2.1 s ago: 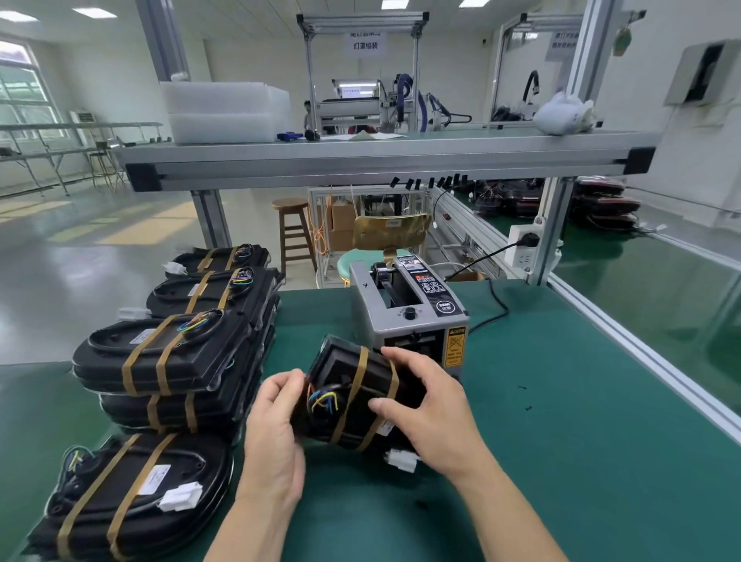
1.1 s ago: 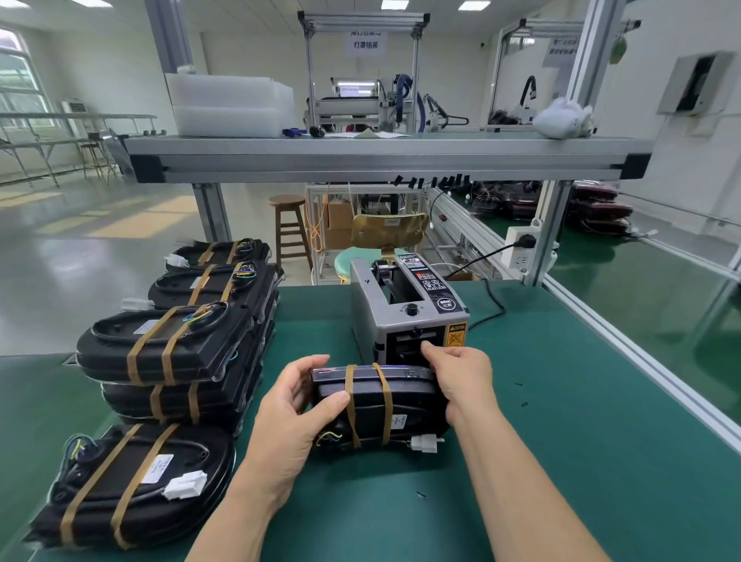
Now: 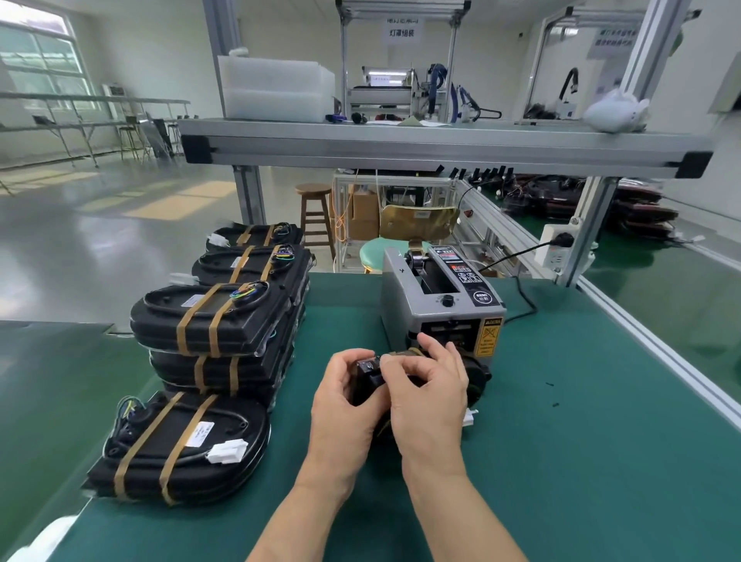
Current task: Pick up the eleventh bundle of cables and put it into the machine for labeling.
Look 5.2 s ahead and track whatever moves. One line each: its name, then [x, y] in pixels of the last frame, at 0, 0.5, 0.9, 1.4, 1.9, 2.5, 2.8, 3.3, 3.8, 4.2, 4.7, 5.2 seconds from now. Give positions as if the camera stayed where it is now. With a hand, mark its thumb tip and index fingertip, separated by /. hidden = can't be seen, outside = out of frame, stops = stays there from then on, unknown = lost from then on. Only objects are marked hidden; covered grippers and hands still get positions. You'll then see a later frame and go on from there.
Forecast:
left hand: [396, 383]/[377, 358] [389, 387]/[380, 364] [361, 363]/[372, 366] [362, 367]/[375, 362] [372, 355]/[387, 354] [396, 383]/[390, 357] [403, 381]/[389, 359] [405, 386]/[405, 363] [407, 391]/[408, 365] [407, 390]/[421, 360] [407, 388]/[415, 368] [406, 370]/[421, 348]
right hand: [383, 357]/[377, 372] [380, 361]/[376, 379] [371, 368]/[369, 379] [379, 355]/[410, 344] [437, 351]/[453, 340] [455, 345]/[453, 350] [455, 335]/[455, 345] [441, 337]/[438, 346] [426, 347]/[425, 351] [424, 351]/[419, 364] [427, 334]/[454, 347] [449, 353]/[437, 360]

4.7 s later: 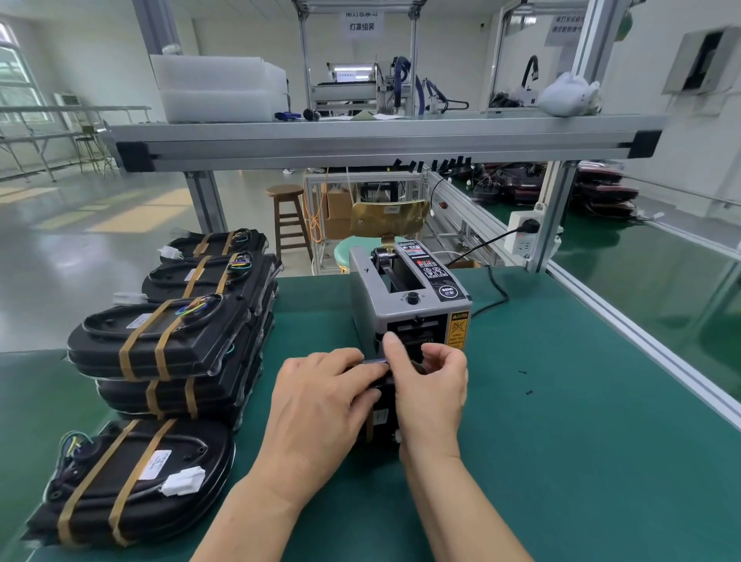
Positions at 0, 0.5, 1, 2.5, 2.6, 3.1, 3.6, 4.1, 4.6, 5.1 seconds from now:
black housing with cable bundle and tan bands: [374, 402] [376, 399] [377, 388] [353, 396] [349, 395] [346, 391] [345, 394] [343, 397] [343, 395] [350, 393]
left hand: [373, 394]/[380, 372] [369, 376]/[386, 350] [364, 375]/[380, 330] [364, 404]/[358, 352] [363, 402]/[357, 354] [355, 380]/[351, 335] [349, 379]/[358, 341] [343, 380]/[348, 344] [325, 368]/[343, 330] [340, 409]/[329, 342]
right hand: [392, 335]/[421, 346] [417, 352]/[406, 360] [387, 391]/[416, 353] [421, 333]/[420, 337] [423, 336]/[424, 341] [378, 333]/[376, 349] [370, 335]/[371, 354] [354, 326]/[381, 326] [369, 412]/[372, 363] [375, 412]/[375, 357]

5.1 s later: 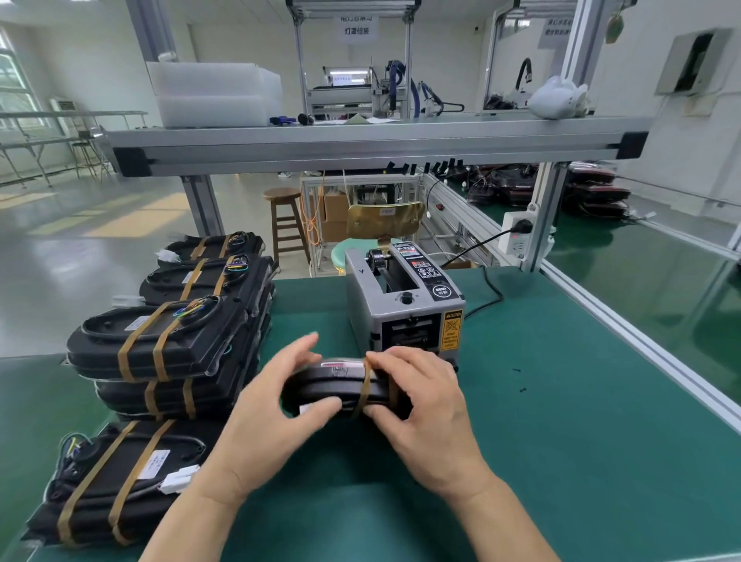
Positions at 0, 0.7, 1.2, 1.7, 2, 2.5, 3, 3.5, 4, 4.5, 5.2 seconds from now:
black housing with cable bundle and tan bands: [345, 390] [355, 402] [358, 403] [368, 400] [366, 404] [368, 403] [374, 393] [361, 400] [362, 398] [371, 394] [379, 394]
left hand: [335, 406]/[324, 341] [325, 425]/[320, 378] [333, 428]/[319, 384] [360, 418]/[348, 376] [360, 423]/[353, 377] [341, 388]/[350, 385] [350, 389]/[351, 387] [338, 389]/[337, 389] [370, 409]/[340, 374] [383, 397]/[403, 345] [388, 397]/[405, 343]
right hand: [370, 409]/[369, 355] [422, 331]/[424, 336] [424, 336]/[427, 338] [379, 363]/[373, 374] [361, 384]/[354, 397] [348, 390]/[349, 405] [393, 366]/[416, 339] [423, 344]/[419, 342] [417, 331]/[419, 334] [436, 350]/[434, 357] [417, 351]/[419, 353]

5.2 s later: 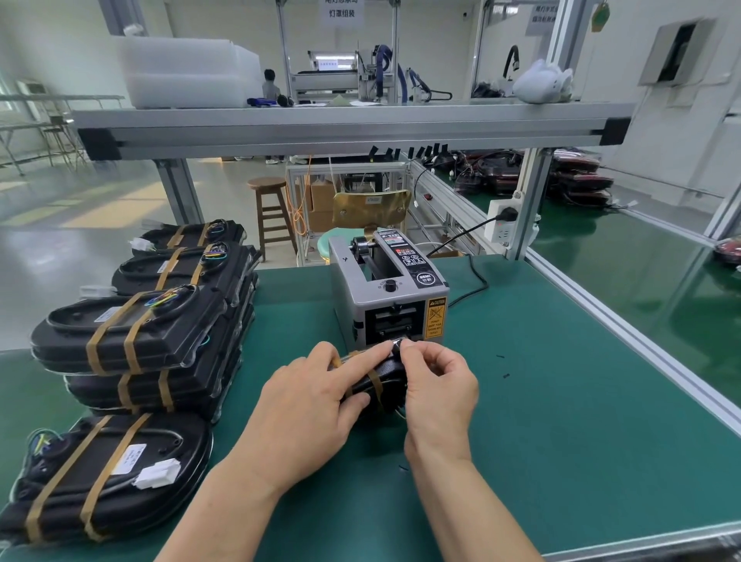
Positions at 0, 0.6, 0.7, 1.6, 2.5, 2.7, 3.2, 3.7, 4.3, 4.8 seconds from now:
black housing with cable bundle and tan bands: [361, 382] [366, 380] [366, 379] [365, 379] [360, 376] [359, 377] [355, 370] [354, 366] stops
left hand: [371, 385]/[387, 330] [373, 381]/[396, 333] [370, 382]/[392, 332] [369, 380]/[385, 324] [362, 376]/[376, 320] [360, 374]/[375, 321] [361, 370]/[371, 314] [357, 375]/[376, 320] [362, 369]/[384, 320] [363, 376]/[381, 321]
right hand: [400, 338]/[402, 341] [403, 344]/[405, 353] [405, 343]/[409, 351] [389, 332]/[392, 323] [387, 330]/[388, 324] [386, 328]/[387, 324] [381, 323]/[383, 320] [383, 322]/[383, 324] [393, 315]/[388, 326] [393, 314]/[387, 327]

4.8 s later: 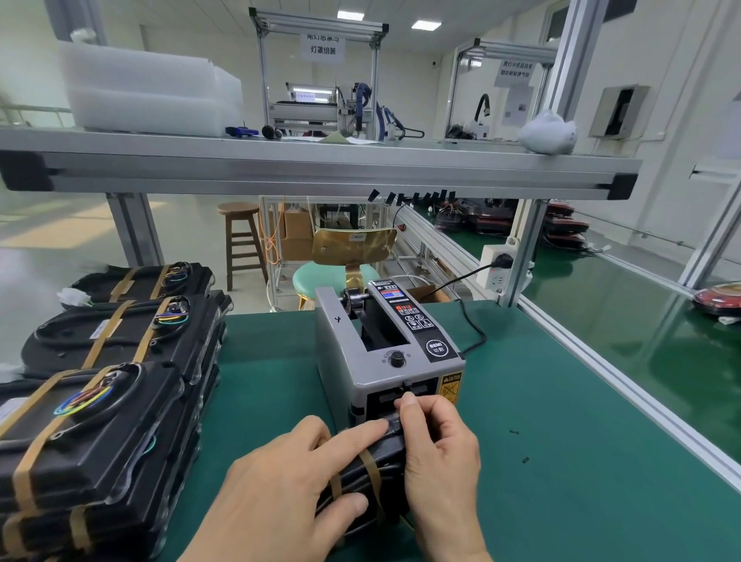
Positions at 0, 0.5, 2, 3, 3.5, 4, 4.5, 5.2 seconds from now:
black housing with cable bundle and tan bands: [359, 475] [349, 477] [331, 500] [329, 533] [329, 522] [269, 528] outside outside
left hand: [379, 511]/[403, 428] [357, 524]/[338, 396] [310, 537]/[263, 460] [271, 503]/[245, 475] [251, 487]/[216, 449] [185, 507]/[141, 438] outside outside
right hand: [403, 396]/[395, 413] [407, 391]/[398, 414] [384, 480]/[412, 416] [413, 467]/[390, 461] [397, 466]/[401, 432] [364, 476]/[360, 422] [258, 539]/[264, 449] outside/[129, 494]

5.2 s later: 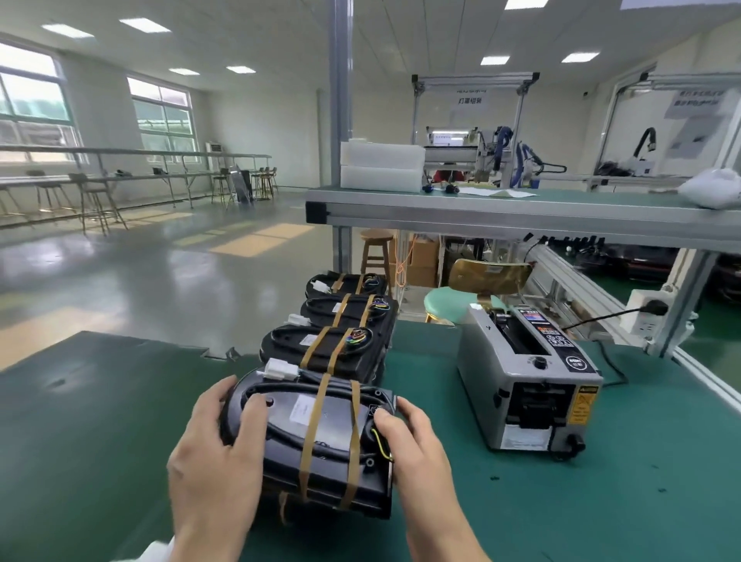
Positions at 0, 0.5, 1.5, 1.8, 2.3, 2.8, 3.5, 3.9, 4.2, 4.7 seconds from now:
black housing with cable bundle and tan bands: [310, 438] [278, 428] [303, 319] [322, 295] [328, 298] [337, 302] [336, 300] [337, 299] [340, 302] [342, 314]
left hand: [257, 390]/[239, 373] [210, 390]/[213, 376] [250, 287]/[260, 295] [274, 270]/[279, 291] [283, 279]/[284, 296] [294, 275]/[298, 291] [302, 278]/[298, 293] [299, 278]/[297, 302] [305, 276]/[303, 296] [337, 286]/[318, 293]
right hand: [379, 412]/[387, 387] [327, 396]/[344, 378] [353, 289]/[359, 291] [359, 263]/[361, 278] [366, 270]/[365, 290] [376, 274]/[379, 286] [371, 282]/[391, 274] [371, 281]/[393, 276] [377, 284]/[396, 284] [414, 328]/[414, 312]

